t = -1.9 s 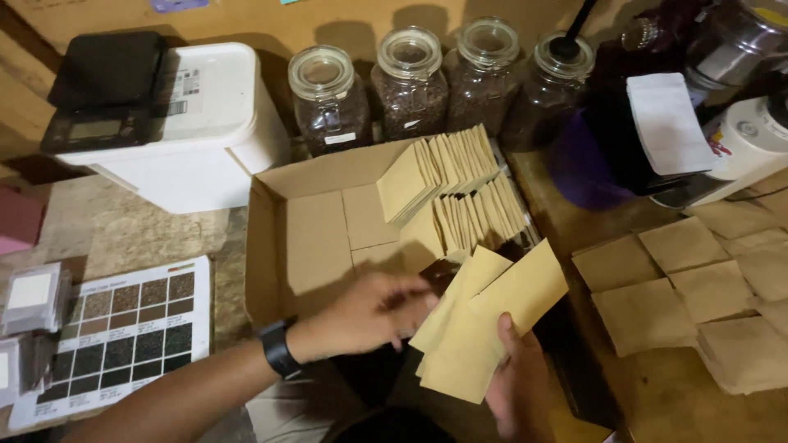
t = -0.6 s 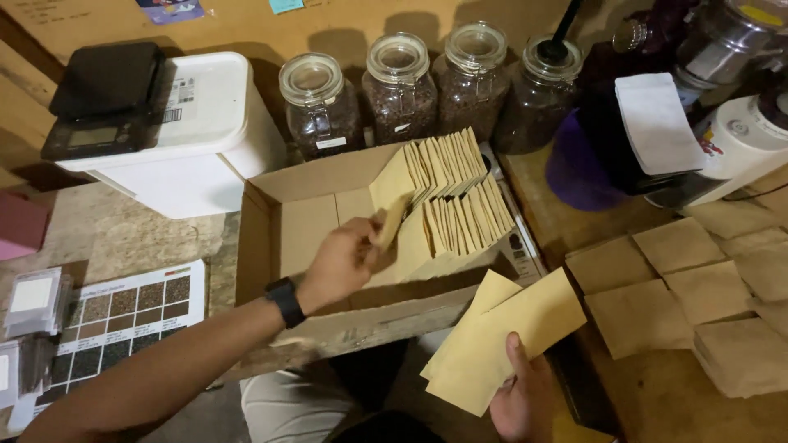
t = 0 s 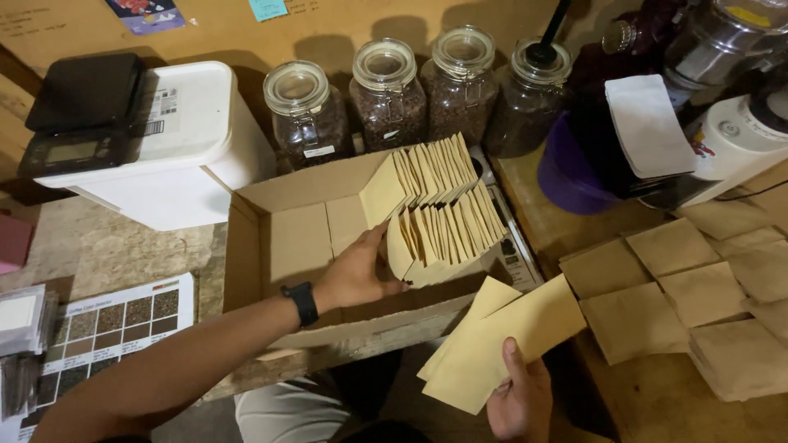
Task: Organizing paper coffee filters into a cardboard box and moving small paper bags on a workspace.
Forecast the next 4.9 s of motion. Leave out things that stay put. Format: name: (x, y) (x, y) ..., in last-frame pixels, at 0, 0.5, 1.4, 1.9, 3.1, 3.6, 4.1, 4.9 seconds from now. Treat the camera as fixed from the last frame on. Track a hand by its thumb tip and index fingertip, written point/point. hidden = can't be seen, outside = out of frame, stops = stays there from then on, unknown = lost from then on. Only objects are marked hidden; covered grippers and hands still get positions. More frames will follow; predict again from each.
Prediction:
fanned bunch of tan paper packets: (505, 341) (479, 324) (452, 319) (487, 321) (490, 323) (483, 319) (501, 318) (503, 322)
tan paper filter packet: hidden (411, 348) (371, 296) (354, 223) (392, 255) (383, 253) (383, 253) hidden
tan paper filter packet: hidden hidden hidden (426, 347) (422, 349) (406, 337) (347, 250) (391, 254)
tan paper filter packet: (491, 297) (469, 279) (435, 281) (477, 280) (472, 288) (455, 291) (469, 296) (467, 302)
left hand: (407, 290)/(397, 217) (397, 303)/(402, 285) (363, 309)/(354, 317) (336, 233)/(333, 247) (400, 302)/(390, 215) (400, 329)/(410, 319) (334, 281)/(334, 281) (386, 304)/(371, 247)
right hand: (512, 343)/(508, 316) (493, 323)/(484, 308) (453, 327)/(443, 325) (493, 328)/(489, 305) (489, 336)/(487, 307) (477, 332)/(479, 301) (500, 334)/(507, 303) (497, 339)/(497, 311)

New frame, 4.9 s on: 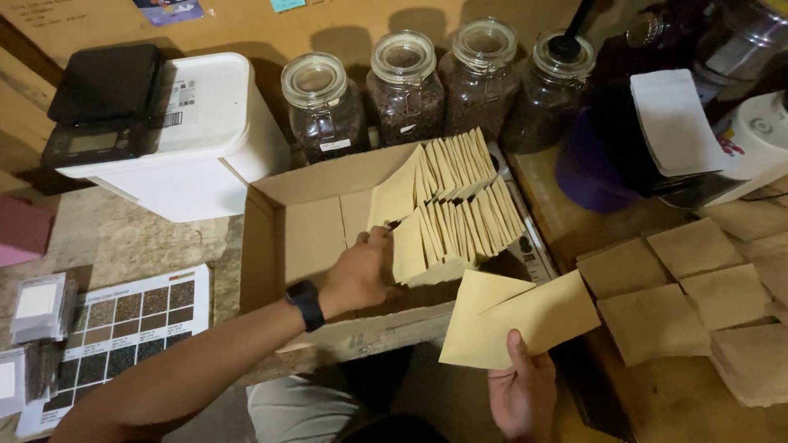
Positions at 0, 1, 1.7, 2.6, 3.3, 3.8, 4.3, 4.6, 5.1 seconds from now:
fanned bunch of tan paper packets: (522, 319) (519, 317) (515, 317) (525, 324) (512, 315) (522, 320) (522, 319) (519, 302) (527, 292)
tan paper filter packet: (485, 298) (479, 295) (475, 296) (484, 303) (468, 296) (478, 300) (478, 298) (469, 290) (371, 216)
left hand: (402, 298)/(388, 240) (386, 230)/(385, 196) (368, 297)/(384, 221) (418, 297)/(407, 226) (382, 235)/(377, 206) (406, 218)/(401, 186) (379, 214)/(388, 179) (414, 232)/(416, 229) (368, 235)/(369, 240)
right hand: (516, 335)/(515, 307) (511, 330)/(507, 304) (508, 331)/(510, 302) (517, 338)/(519, 308) (503, 331)/(504, 303) (513, 337)/(516, 308) (511, 334)/(513, 305) (508, 321)/(519, 289) (516, 314)/(521, 290)

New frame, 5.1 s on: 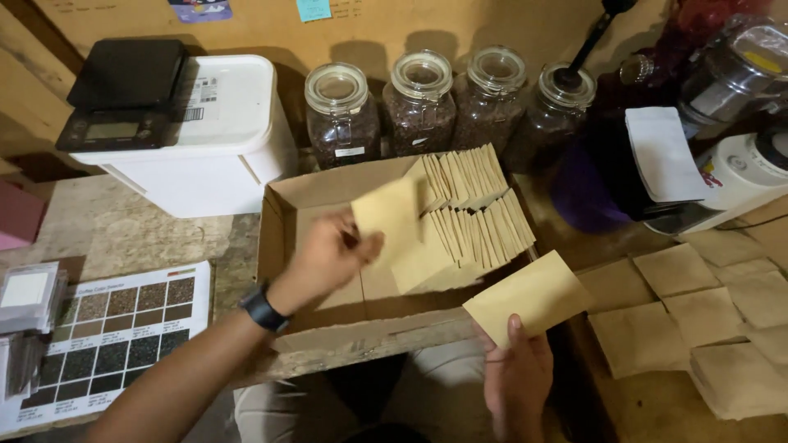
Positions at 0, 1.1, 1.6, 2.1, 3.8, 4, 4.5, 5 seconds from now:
fanned bunch of tan paper packets: (528, 300) (526, 307) (479, 300) (395, 180) hidden hidden hidden hidden
tan paper filter packet: (421, 261) (421, 261) (421, 261) (421, 261) (417, 246) (426, 247) (434, 245) (440, 246)
tan paper filter packet: (389, 218) (416, 194) (410, 194) (410, 194) hidden hidden hidden hidden
left hand: (383, 237)/(383, 242) (397, 220)/(393, 200) (448, 309)/(455, 293) (389, 201)/(380, 191) (392, 289)/(379, 245) (415, 296)/(399, 239) (429, 295)/(408, 239) (437, 292)/(419, 237)
right hand: (518, 320)/(522, 299) (515, 328)/(515, 306) (465, 330)/(470, 308) (600, 428)/(585, 404) (520, 296)/(523, 284) (527, 245)/(548, 227) (493, 276)/(522, 231) (481, 274)/(521, 222)

